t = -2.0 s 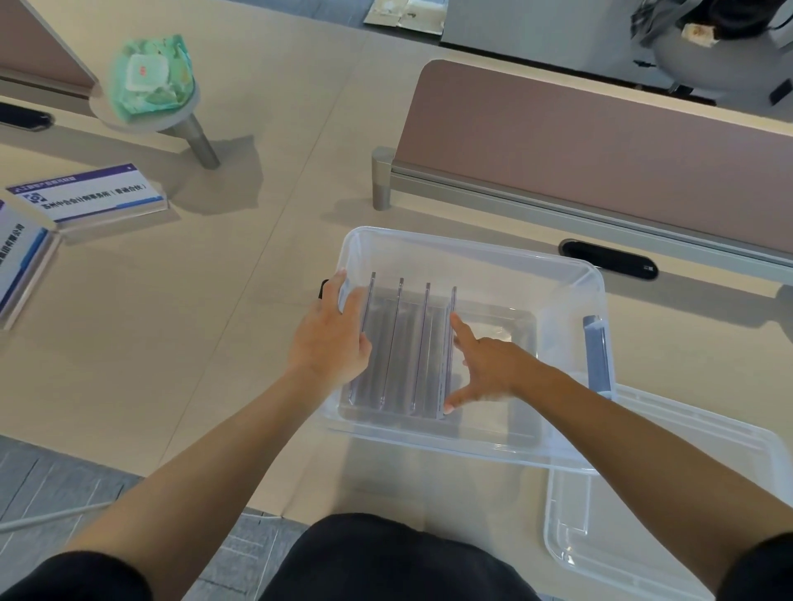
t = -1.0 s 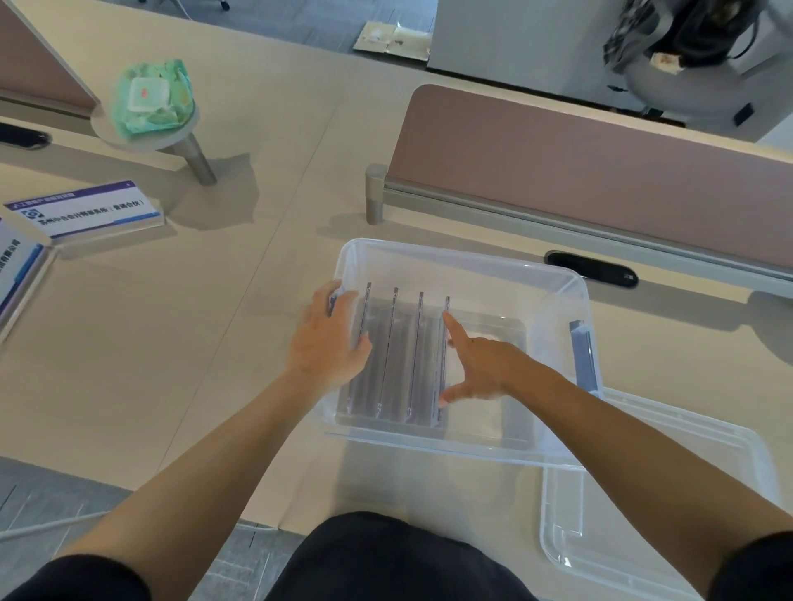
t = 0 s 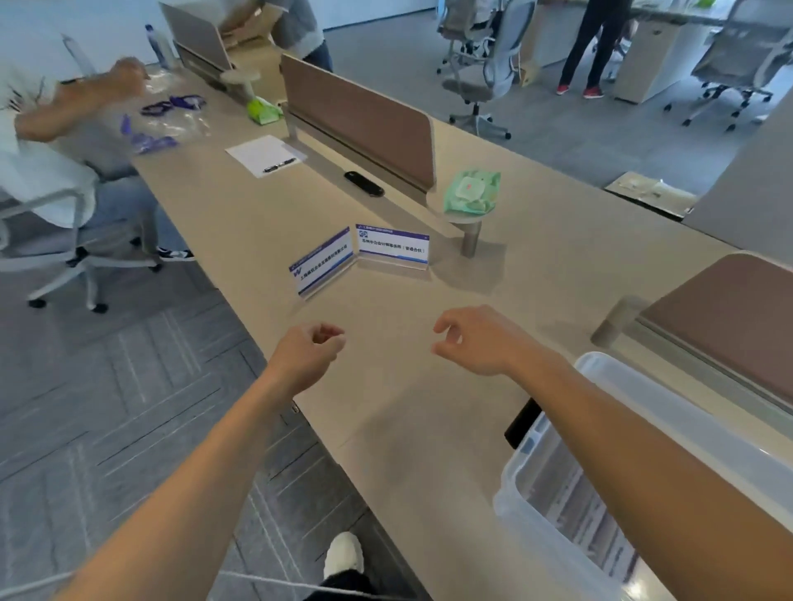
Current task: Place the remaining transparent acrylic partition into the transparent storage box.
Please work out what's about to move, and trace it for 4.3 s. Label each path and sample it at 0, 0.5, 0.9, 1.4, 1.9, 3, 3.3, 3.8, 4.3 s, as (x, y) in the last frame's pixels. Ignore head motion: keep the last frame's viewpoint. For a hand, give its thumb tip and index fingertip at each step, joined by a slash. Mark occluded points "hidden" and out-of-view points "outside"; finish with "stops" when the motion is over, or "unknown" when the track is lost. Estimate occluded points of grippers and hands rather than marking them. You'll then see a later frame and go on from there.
acrylic name sign with W logo: (322, 261) (322, 261) (322, 261) (329, 264) (326, 250) (402, 241) (469, 269) (570, 324) (647, 368)
left hand: (342, 336)/(346, 337) (276, 290)/(278, 286) (288, 278)/(283, 281) (302, 262)/(297, 256) (289, 253)/(289, 251) (360, 279)/(377, 235) (420, 332)/(433, 251) (518, 397)/(551, 310) (577, 448)/(618, 356)
right hand: (431, 342)/(435, 331) (328, 290)/(338, 290) (318, 247)/(336, 242) (330, 225)/(346, 230) (321, 214)/(355, 217) (377, 195)/(399, 184) (460, 206)/(475, 203) (591, 240)/(600, 227) (634, 347)/(685, 294)

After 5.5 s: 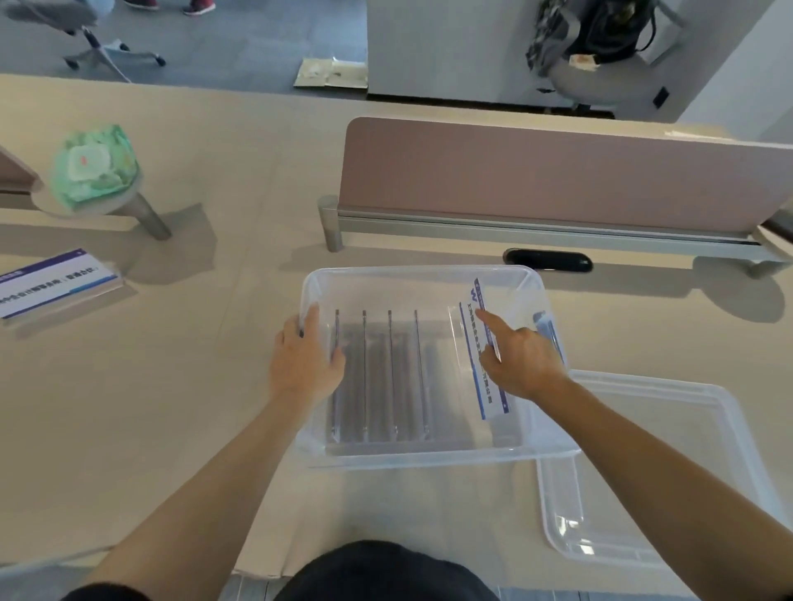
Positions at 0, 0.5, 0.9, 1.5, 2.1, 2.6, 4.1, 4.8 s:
acrylic name sign with W logo: (484, 352) (468, 371) (467, 371) (455, 370) (448, 371) (447, 370) (438, 385) (438, 385)
left hand: (338, 347)/(310, 304) (336, 351)/(308, 306) (334, 347)/(309, 301) (333, 348)/(310, 303) (332, 347)/(308, 301) (333, 347)/(309, 301) (5, 444)/(12, 433) outside
right hand: (487, 343)/(480, 307) (467, 362)/(464, 329) (470, 401)/(460, 308) (457, 413)/(447, 311) (445, 413)/(441, 312) (445, 411)/(440, 310) (110, 382)/(135, 363) (59, 280)/(77, 295)

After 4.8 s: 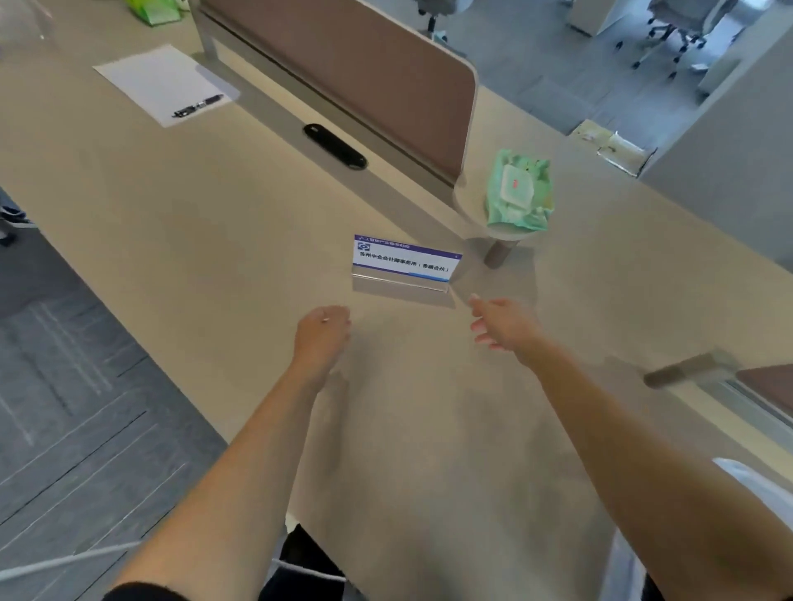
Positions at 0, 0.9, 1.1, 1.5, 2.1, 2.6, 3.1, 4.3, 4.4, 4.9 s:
acrylic name sign with blue patterned logo: (405, 261) (412, 276) (411, 286) (466, 334) (731, 531) outside outside outside outside outside
left hand: (346, 311)/(349, 314) (364, 280)/(361, 279) (372, 311)/(362, 309) (427, 378)/(416, 373) outside/(773, 558) outside unknown
right hand: (471, 296)/(473, 317) (457, 268)/(460, 271) (454, 267)/(466, 266) (481, 264)/(507, 246) (772, 441)/(755, 381) outside unknown

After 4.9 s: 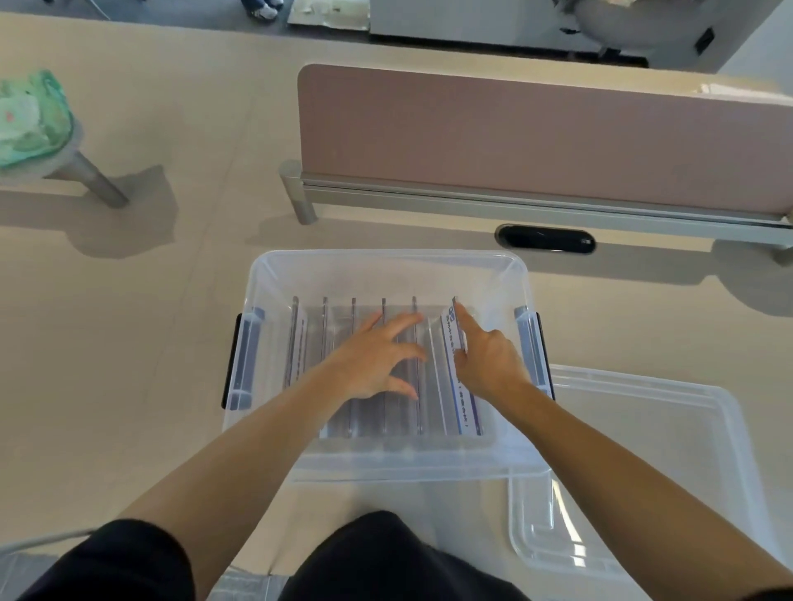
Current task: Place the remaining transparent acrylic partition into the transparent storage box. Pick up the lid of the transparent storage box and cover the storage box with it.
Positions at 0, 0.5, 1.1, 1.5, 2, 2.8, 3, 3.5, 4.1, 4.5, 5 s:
acrylic name sign with blue patterned logo: (460, 369) (451, 369) (448, 367) (446, 368) (446, 367) (446, 370) (446, 370) (446, 370) (445, 367) (446, 350) (446, 350)
left hand: (421, 393)/(430, 351) (423, 398)/(426, 358) (421, 393)/(424, 357) (421, 394)/(425, 357) (422, 398)/(425, 356) (371, 381)/(378, 349) (398, 389)/(406, 373) (470, 414)/(463, 352) (430, 434)/(422, 350) (465, 398)/(447, 333) (646, 365)/(628, 319)
right hand: (460, 347)/(460, 295) (445, 346)/(451, 306) (442, 345)/(450, 307) (441, 348)/(446, 308) (440, 345)/(446, 305) (465, 359)/(459, 341) (490, 376)/(479, 375) (582, 385)/(569, 382) (452, 432)/(434, 366) (465, 413)/(449, 351) (668, 360)/(662, 339)

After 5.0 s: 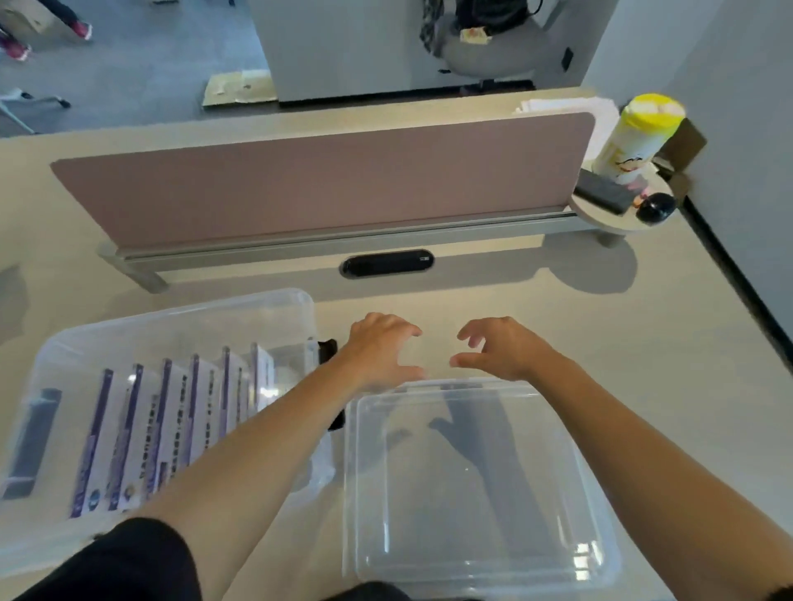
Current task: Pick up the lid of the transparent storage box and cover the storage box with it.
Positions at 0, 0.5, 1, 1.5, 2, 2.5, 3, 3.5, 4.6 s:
transparent storage box lid: (477, 486) (472, 467) (467, 445) (505, 342) (490, 551) (566, 516) (335, 429) (71, 462) (104, 453)
left hand: (428, 369)/(420, 328) (421, 408)/(416, 376) (432, 364)/(422, 344) (454, 336)/(447, 308) (422, 562)/(430, 521) (477, 530)/(482, 488) (277, 495)/(273, 465) (51, 565)/(49, 535) (82, 503)/(79, 501)
right hand: (448, 361)/(458, 341) (480, 387)/(492, 361) (487, 366)/(499, 353) (543, 335)/(549, 312) outside/(537, 571) (601, 566)/(605, 522) (396, 470)/(393, 427) (170, 511)/(173, 474) (169, 489)/(201, 480)

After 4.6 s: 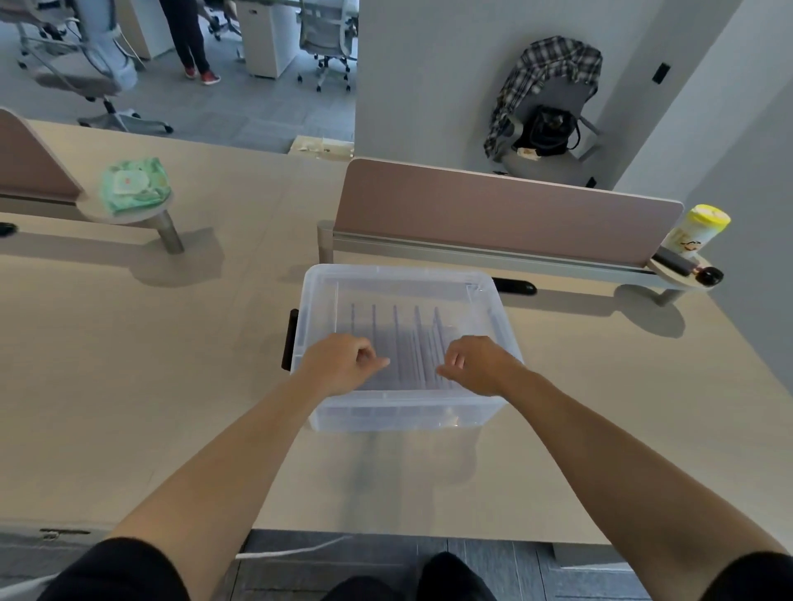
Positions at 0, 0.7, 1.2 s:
left hand: (386, 362)/(369, 366) (399, 331)/(383, 297) (348, 301)/(326, 289)
right hand: (437, 367)/(451, 370) (411, 332)/(414, 300) (466, 307)/(464, 293)

